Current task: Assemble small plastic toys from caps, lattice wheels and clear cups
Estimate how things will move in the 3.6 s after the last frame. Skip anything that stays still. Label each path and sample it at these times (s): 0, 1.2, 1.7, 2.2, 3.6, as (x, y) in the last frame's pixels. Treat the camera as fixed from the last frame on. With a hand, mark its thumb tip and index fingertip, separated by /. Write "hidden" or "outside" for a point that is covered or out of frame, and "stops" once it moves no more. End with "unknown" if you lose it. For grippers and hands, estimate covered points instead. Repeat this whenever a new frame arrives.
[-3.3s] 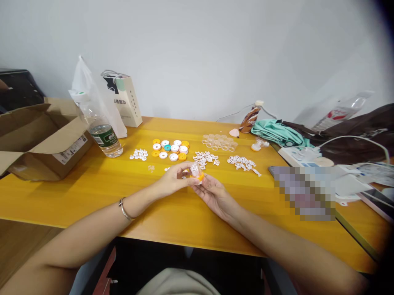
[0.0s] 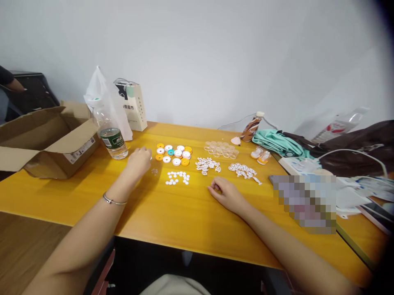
orange plastic cap: (159, 157) (159, 157) (159, 157) (159, 157) (198, 188)
left hand: (150, 159)/(151, 157) (194, 189)/(196, 193) (150, 200)/(151, 180) (115, 194)/(114, 191) (196, 194)/(198, 183)
right hand: (211, 187)/(214, 191) (210, 187)/(214, 190) (210, 187)/(215, 191) (210, 187)/(214, 191) (202, 200)/(204, 181)

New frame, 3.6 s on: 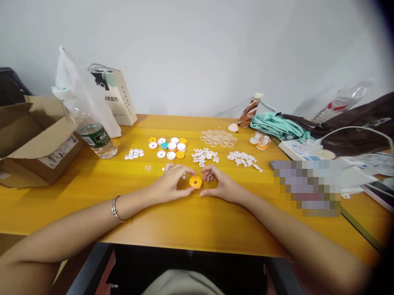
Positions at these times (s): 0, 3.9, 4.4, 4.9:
tiny clear plastic piece: hidden (148, 168) (171, 174) (197, 180)
left hand: (193, 189)/(195, 177) (143, 169)/(145, 168) (187, 181)/(189, 182) (194, 179)/(197, 181)
right hand: (200, 195)/(202, 174) (238, 133)/(224, 135) (198, 188)/(198, 180) (197, 189)/(197, 180)

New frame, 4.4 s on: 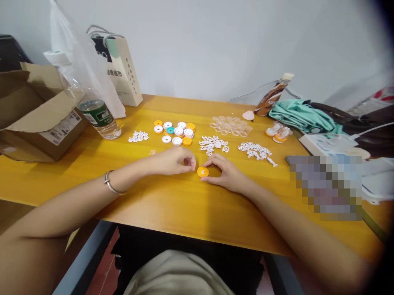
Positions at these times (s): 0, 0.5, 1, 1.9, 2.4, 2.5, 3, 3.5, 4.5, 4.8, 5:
tiny clear plastic piece: (175, 161) (202, 169) (203, 166) hidden hidden hidden hidden hidden hidden hidden hidden
small white gear: hidden hidden hidden hidden hidden hidden hidden hidden (189, 160) (188, 160) (195, 166)
left hand: (192, 169)/(194, 171) (200, 167)/(202, 170) (201, 164)/(202, 168) (192, 173)/(202, 171) (191, 173)/(202, 169) (191, 174)/(202, 170) (191, 174)/(202, 171) (189, 176)/(202, 171) (186, 159)/(191, 159) (186, 160)/(187, 161) (192, 165)/(194, 165)

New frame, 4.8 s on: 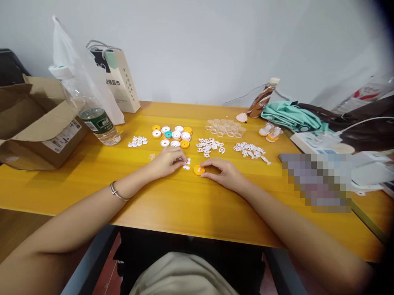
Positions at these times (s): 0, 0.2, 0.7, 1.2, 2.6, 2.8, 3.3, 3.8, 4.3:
small white gear: (187, 162) (193, 167) (197, 170) stops
left hand: (185, 162)/(186, 163) (191, 166)/(192, 166) (193, 172)/(196, 172) (187, 169)/(190, 168) (199, 180)/(200, 167) (198, 179)/(200, 169) stops
right hand: (203, 174)/(200, 167) (202, 175)/(199, 168) (201, 176)/(199, 168) (202, 176)/(199, 169) (208, 173)/(203, 175) (207, 174)/(202, 176) (206, 175)/(201, 177) (204, 178)/(198, 171) (201, 177)/(198, 173)

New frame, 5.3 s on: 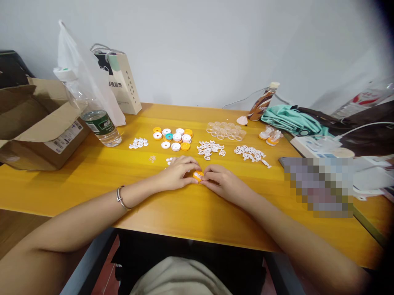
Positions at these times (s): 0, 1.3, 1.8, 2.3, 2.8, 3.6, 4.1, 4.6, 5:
orange plastic cap: (198, 175) (203, 169) (200, 170) stops
left hand: (199, 182)/(202, 172) (196, 170)/(200, 163) (198, 170)/(199, 166) (199, 175)/(200, 173) (200, 175)/(204, 171) (197, 171)/(194, 163) (197, 171)/(196, 172) (196, 173)/(193, 171) (195, 174)/(192, 172)
right hand: (202, 182)/(203, 186) (204, 171)/(206, 165) (202, 170)/(202, 167) (198, 171)/(200, 170) (200, 172)/(201, 171) (199, 177)/(196, 165) stops

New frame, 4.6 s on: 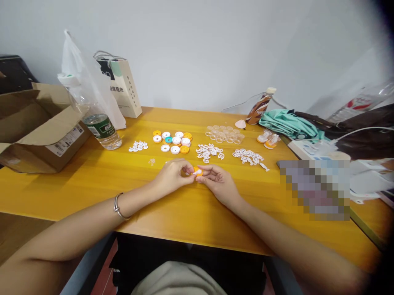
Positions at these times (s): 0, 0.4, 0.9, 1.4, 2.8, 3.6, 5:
white plastic cap: (175, 149) (175, 149) (175, 149) (175, 149) (191, 162) (194, 166) (194, 175)
left hand: (195, 176)/(192, 174) (194, 177)/(191, 175) (193, 175)/(192, 174) (194, 177)/(190, 168) (188, 161)/(195, 148) (193, 169)/(197, 162) (198, 182)/(200, 172)
right hand: (197, 177)/(197, 168) (196, 179)/(196, 170) (196, 180)/(196, 170) (196, 182)/(195, 170) (203, 175)/(203, 164) (201, 177)/(204, 168) (197, 183)/(204, 173)

